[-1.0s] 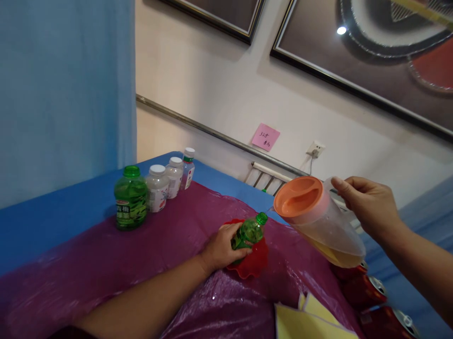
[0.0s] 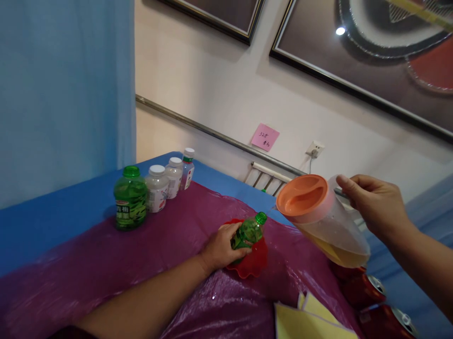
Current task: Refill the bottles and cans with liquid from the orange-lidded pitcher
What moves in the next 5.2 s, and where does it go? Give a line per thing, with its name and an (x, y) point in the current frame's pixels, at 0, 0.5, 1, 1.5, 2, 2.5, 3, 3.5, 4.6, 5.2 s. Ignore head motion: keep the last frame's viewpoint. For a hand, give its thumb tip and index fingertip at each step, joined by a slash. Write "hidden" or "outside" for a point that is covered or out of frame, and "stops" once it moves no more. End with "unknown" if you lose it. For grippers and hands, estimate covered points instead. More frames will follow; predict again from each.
right hand: (336, 179)/(348, 198) (335, 178)/(348, 197) (335, 178)/(347, 197) (334, 179)/(346, 197) (333, 179)/(344, 196) (330, 179)/(343, 196) (327, 179)/(338, 196) (326, 180)/(340, 197) (324, 180)/(337, 198) (323, 181)/(337, 200)

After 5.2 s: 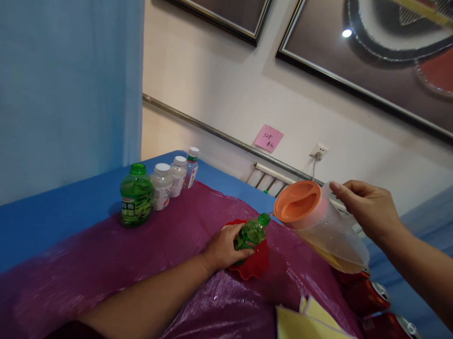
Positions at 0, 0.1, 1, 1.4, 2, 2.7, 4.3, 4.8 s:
clear pitcher with orange lid: (321, 225) (321, 225) (320, 226) (320, 226) (318, 226) (320, 226) (298, 239) (310, 239)
green plastic bottle: (251, 234) (251, 234) (252, 234) (252, 234) (252, 235) (252, 234) (263, 229) (269, 233)
left hand: (252, 255)/(252, 231) (252, 255)/(252, 231) (253, 254)/(252, 232) (253, 254)/(251, 232) (253, 255)/(252, 231) (252, 255)/(252, 231) (251, 242)/(246, 219) (254, 248)/(249, 220)
right hand: (329, 183)/(343, 203) (329, 183)/(343, 202) (326, 184)/(341, 204) (326, 184)/(340, 203) (325, 184)/(338, 203) (326, 185)/(340, 204) (341, 240)/(330, 252) (299, 258)/(314, 239)

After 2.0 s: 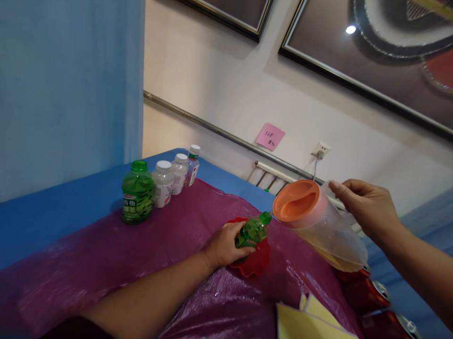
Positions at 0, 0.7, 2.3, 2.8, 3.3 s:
clear pitcher with orange lid: (320, 224) (322, 224) (300, 237) (312, 237) (312, 237)
green plastic bottle: (253, 233) (253, 232) (251, 227) (255, 233) (268, 235)
left hand: (254, 253)/(253, 229) (253, 252)/(253, 229) (252, 240)/(247, 217) (254, 246)/(251, 218) (255, 258)/(257, 221)
right hand: (328, 182)/(341, 201) (329, 183)/(342, 202) (342, 238)/(331, 250) (300, 256)/(315, 237) (266, 244)/(273, 226)

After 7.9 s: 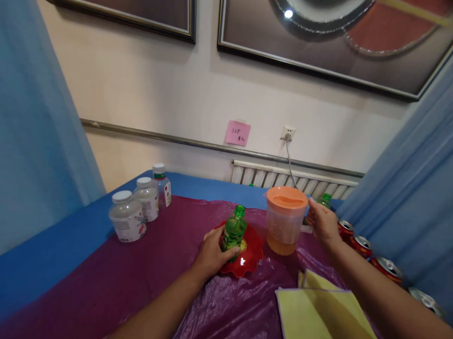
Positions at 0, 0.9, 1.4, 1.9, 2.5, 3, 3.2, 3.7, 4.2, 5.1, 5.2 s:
clear pitcher with orange lid: (286, 220) (278, 212) (273, 214) (275, 213) stops
right hand: (310, 199)/(316, 216) (285, 177)/(305, 188) (276, 178)/(298, 188) (276, 177)/(294, 186) (275, 175)/(297, 184) (273, 175)/(297, 183) (272, 175)/(297, 182) (272, 173)/(298, 180) (273, 174)/(298, 180) (273, 173)/(301, 179) (273, 173)/(302, 179)

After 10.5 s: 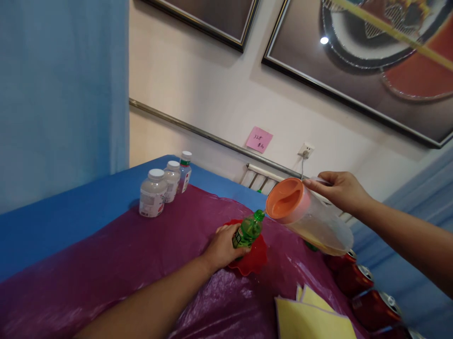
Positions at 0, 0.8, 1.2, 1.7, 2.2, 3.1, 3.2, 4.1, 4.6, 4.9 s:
clear pitcher with orange lid: (309, 217) (307, 217) (301, 221) (293, 228) (292, 223) stops
green plastic bottle: (248, 231) (248, 231) (247, 231) (245, 231) (245, 230) (350, 250) (348, 248) (336, 240) (345, 245) (345, 245)
left hand: (249, 251)/(247, 232) (249, 251)/(247, 233) (249, 251)/(247, 230) (247, 248)/(245, 226) (248, 245)/(245, 225) (245, 237)/(243, 219) (244, 235)/(242, 218) (240, 223)/(234, 213) (238, 224)/(235, 213) (240, 227)/(238, 216)
right hand: (302, 182)/(325, 193) (301, 183)/(324, 194) (307, 191)/(325, 206) (322, 219)/(320, 236) (325, 233)/(330, 232) (343, 248)/(349, 240) unknown

